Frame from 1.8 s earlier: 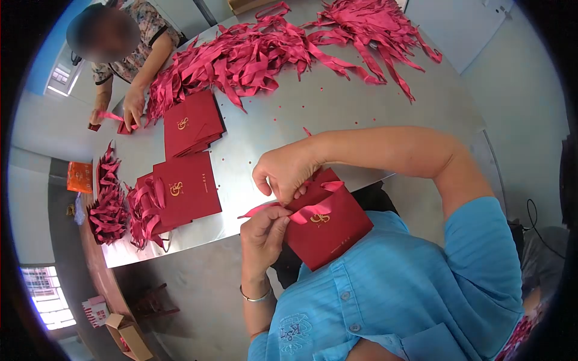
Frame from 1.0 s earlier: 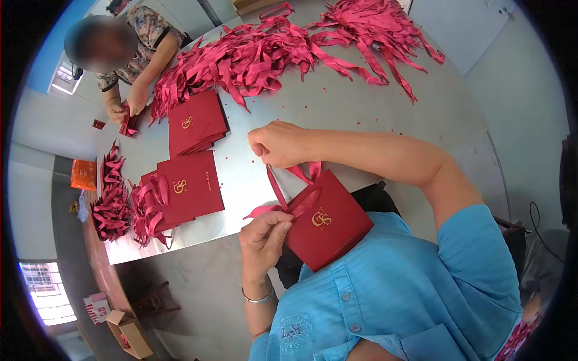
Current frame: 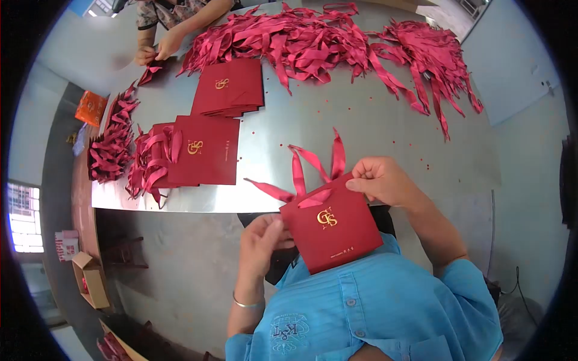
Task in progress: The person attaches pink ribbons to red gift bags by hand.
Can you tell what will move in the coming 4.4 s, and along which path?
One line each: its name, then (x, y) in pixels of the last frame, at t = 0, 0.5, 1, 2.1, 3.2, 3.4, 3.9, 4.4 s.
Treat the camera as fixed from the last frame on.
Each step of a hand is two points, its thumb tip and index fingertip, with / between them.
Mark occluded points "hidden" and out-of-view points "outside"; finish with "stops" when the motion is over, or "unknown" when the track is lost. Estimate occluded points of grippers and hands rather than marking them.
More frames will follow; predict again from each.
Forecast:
pink ribbon: (312, 197) (317, 199) (303, 198) (311, 193) (319, 180) stops
left hand: (277, 220)/(284, 218) (291, 194)/(307, 196) (285, 172)/(291, 174) (290, 195)/(269, 173) (323, 206)/(313, 187) (323, 206)/(314, 187) stops
right hand: (348, 183)/(355, 185) (349, 179)/(358, 179) (346, 185)/(355, 182) (338, 184)/(346, 175) (315, 160)/(329, 159) (318, 157)/(328, 155) (317, 164)/(328, 162) (317, 161)/(320, 153)

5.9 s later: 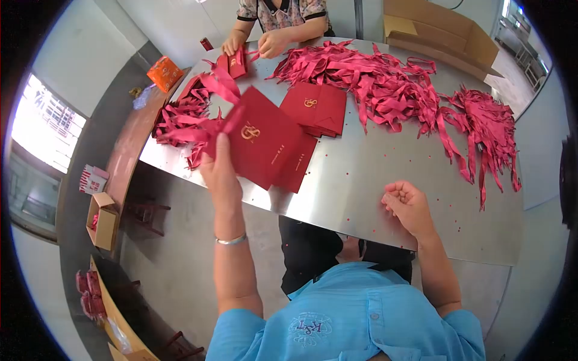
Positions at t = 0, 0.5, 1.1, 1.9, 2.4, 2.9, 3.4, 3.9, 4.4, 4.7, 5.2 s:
red gift bag with gold logo: (259, 137) (286, 157) (302, 154) (300, 164) (300, 166) (299, 166) (301, 165) (302, 168) (292, 162) stops
pink ribbon: (230, 119) (260, 142) (276, 142) (277, 136) (277, 135) (274, 149) (279, 141) (276, 145) stops
red gift bag with gold logo: (315, 106) (315, 106) (315, 106) (315, 106) (315, 106) (315, 106) (315, 106) (315, 106) (315, 106) (309, 103) (330, 101)
left hand: (219, 136)/(225, 130) (251, 153)/(238, 147) (310, 179)/(308, 164) (279, 146)/(277, 144) (279, 147)/(276, 147) (274, 166)/(271, 156) (280, 150)/(276, 144) (286, 150)/(284, 145) (335, 142)/(331, 142) (339, 145)/(335, 143) (336, 146)/(331, 144)
right hand: (386, 197)/(385, 191) (382, 203)/(383, 197) (380, 204)/(382, 198) (381, 204)/(383, 198) (329, 217)/(330, 199) (318, 215)/(314, 188) (318, 215)/(316, 188) (318, 214)/(316, 187) (347, 156)/(350, 143) (309, 108)/(339, 100) (334, 102)/(354, 95)

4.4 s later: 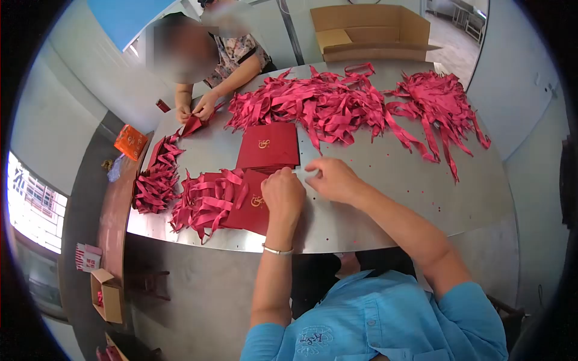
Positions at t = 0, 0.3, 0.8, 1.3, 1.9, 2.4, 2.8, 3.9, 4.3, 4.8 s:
red gift bag with gold logo: (270, 145) (262, 144) (280, 136) (331, 154) (352, 173) (368, 185) (370, 188) (377, 207) (374, 207) (375, 224)
pink ribbon: hidden hidden hidden hidden hidden hidden (338, 124) (354, 152) (407, 101) (389, 176)
left hand: (292, 174)/(289, 175) (298, 175)/(294, 175) (296, 177)/(291, 176) (292, 170)/(293, 161) (337, 169)/(322, 164) (352, 174)/(345, 168) (356, 172)/(346, 170) (362, 171)/(361, 170) (364, 183)/(362, 180) (368, 198)/(374, 195)
right hand: (306, 184)/(307, 171) (263, 150)/(289, 133) (283, 137)/(301, 124) (339, 161)/(343, 145) (361, 202)/(385, 165) (378, 133)/(379, 130) (336, 120)/(344, 118) (361, 162)/(359, 153) (444, 82)/(433, 82) (390, 178)/(387, 174)

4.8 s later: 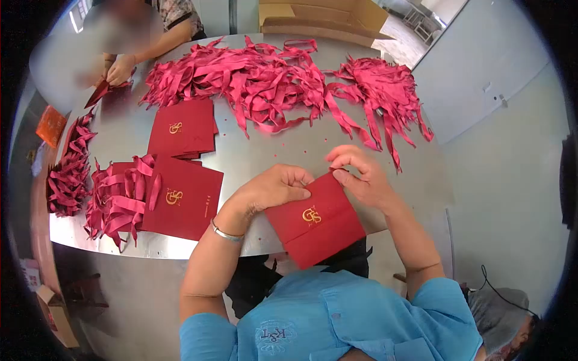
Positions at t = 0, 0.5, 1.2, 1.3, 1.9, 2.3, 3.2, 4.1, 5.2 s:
red gift bag with gold logo: (316, 221) (325, 237) (325, 243) stops
pink ribbon: (336, 168) (379, 177) (370, 177) (368, 177) (364, 174) (360, 173) (361, 170) (361, 172) (368, 184)
left hand: (309, 192)/(315, 189) (321, 208)/(329, 203) (321, 210)/(331, 207) (318, 211)/(329, 208) (319, 213)/(329, 207) (320, 216)/(329, 212) (324, 211)/(332, 211) (329, 217)/(331, 214) (324, 222)/(333, 213)
right hand: (337, 170)/(334, 166) (344, 197)/(341, 193) (334, 196)/(333, 193) (333, 199)/(331, 194) (333, 196)/(330, 191) (333, 199)/(330, 194) (341, 201)/(344, 198) (341, 205)/(342, 202) (346, 216)/(349, 214)

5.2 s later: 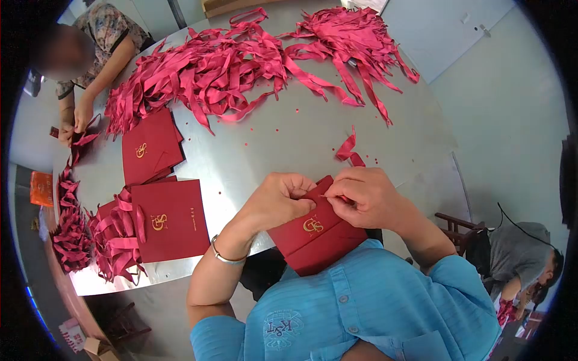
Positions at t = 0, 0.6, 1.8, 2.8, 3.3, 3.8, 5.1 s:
pink ribbon: (351, 154) (347, 154) (351, 171) (328, 174) (352, 160) (348, 172) (342, 195)
left hand: (312, 206)/(320, 194) (306, 204)/(315, 196) (314, 201)/(311, 191) (308, 190)/(307, 180) stops
right hand: (334, 196)/(336, 195) (323, 197)/(325, 198) (322, 194)/(295, 193) (335, 167)/(352, 170) (364, 152)/(360, 146) (390, 144)/(380, 137) (367, 204)/(366, 185)

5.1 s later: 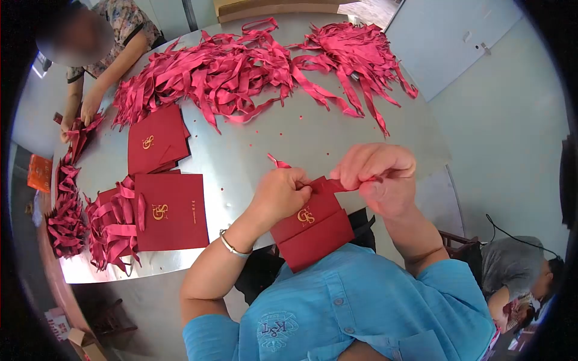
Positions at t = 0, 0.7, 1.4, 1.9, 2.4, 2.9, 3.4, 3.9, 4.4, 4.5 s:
pink ribbon: (341, 185) (319, 184) (307, 181) (307, 187) (310, 190) (307, 194) (305, 196) (304, 196) stops
left hand: (307, 188)/(306, 185) (279, 183)/(286, 176) (278, 211)/(291, 199) (273, 223)/(285, 202) (281, 225)/(287, 208) (282, 228)/(289, 217) (285, 232)/(290, 220) (291, 234)/(290, 227) (295, 223)/(291, 222) (295, 223)/(290, 220)
right hand: (363, 194)/(363, 177) (321, 179)/(317, 168) (315, 193)/(313, 186) (314, 199)/(314, 193) (317, 200)/(316, 193) (316, 202)/(317, 194) (314, 203)/(314, 195) (313, 203)/(314, 196) (313, 208)/(309, 203) (309, 210)/(304, 208)

